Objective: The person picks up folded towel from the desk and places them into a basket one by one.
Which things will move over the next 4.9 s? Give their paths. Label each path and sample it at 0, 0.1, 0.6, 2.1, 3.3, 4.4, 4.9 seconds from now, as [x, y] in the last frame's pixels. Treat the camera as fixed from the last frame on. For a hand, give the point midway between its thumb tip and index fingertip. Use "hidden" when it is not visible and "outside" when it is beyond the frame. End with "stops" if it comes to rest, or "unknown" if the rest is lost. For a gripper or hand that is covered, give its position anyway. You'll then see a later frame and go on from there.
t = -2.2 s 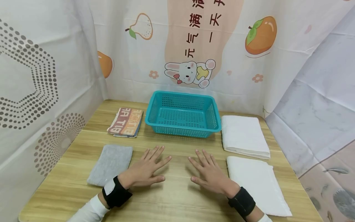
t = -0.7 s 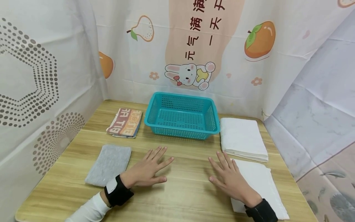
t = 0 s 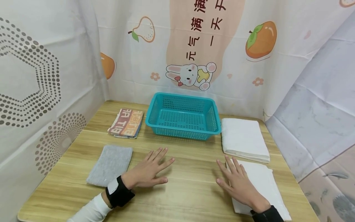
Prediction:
right hand: [221, 171] [222, 172] [229, 172] [242, 173] [253, 176] stops

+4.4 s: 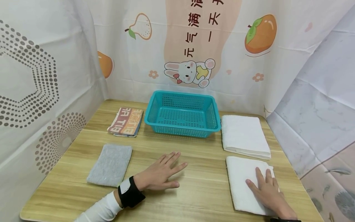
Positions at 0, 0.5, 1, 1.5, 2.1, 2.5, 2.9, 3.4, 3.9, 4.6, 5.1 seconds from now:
folded white towel: [255, 184] [253, 185] [251, 185] [248, 186] [244, 185] [242, 185] [240, 185] [238, 184] [236, 184] [232, 183] [229, 182]
right hand: [257, 175] [255, 176] [253, 176] [250, 176] unknown

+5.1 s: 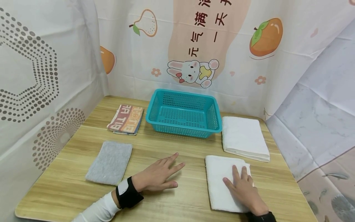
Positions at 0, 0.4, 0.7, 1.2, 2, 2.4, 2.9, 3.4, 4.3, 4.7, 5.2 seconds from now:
folded white towel: [230, 183] [228, 183] [227, 183] [225, 182] [223, 182] [222, 181] [221, 181] [220, 181] [215, 180] stops

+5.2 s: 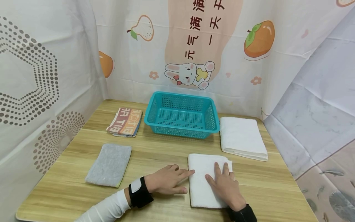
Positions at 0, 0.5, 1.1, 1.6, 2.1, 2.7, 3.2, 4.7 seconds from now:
folded white towel: [211, 180] [209, 180] [209, 180] [210, 182] [211, 182] [207, 180] [199, 173] [192, 110]
left hand: [195, 182] [195, 185] [194, 186] [196, 183] [199, 178] [197, 175] [191, 163] [182, 112]
right hand: [216, 171] [214, 170] [223, 173] [229, 173] [229, 173] [221, 173] [212, 164] [208, 100]

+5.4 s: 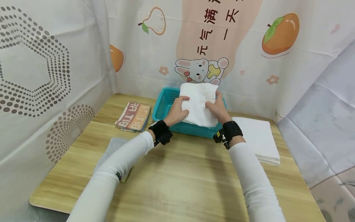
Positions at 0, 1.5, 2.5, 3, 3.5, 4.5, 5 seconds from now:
folded white towel: [199, 104] [193, 114] [191, 116] stops
left hand: [191, 104] [188, 115] [187, 119] [189, 116] [192, 112] [196, 134] [196, 143]
right hand: [215, 97] [209, 112] [205, 124] [205, 119] [203, 113] [196, 137] [196, 149]

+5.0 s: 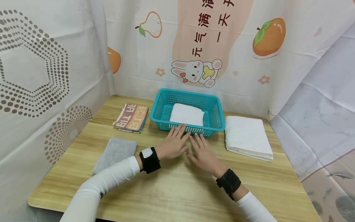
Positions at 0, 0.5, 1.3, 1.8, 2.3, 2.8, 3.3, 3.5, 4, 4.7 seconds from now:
left hand: [193, 140] [192, 148] [190, 156] [187, 162] stops
right hand: [192, 146] [192, 154] [211, 149] [235, 140] [246, 137] [251, 136] [256, 135] [257, 135] [257, 135] [255, 138]

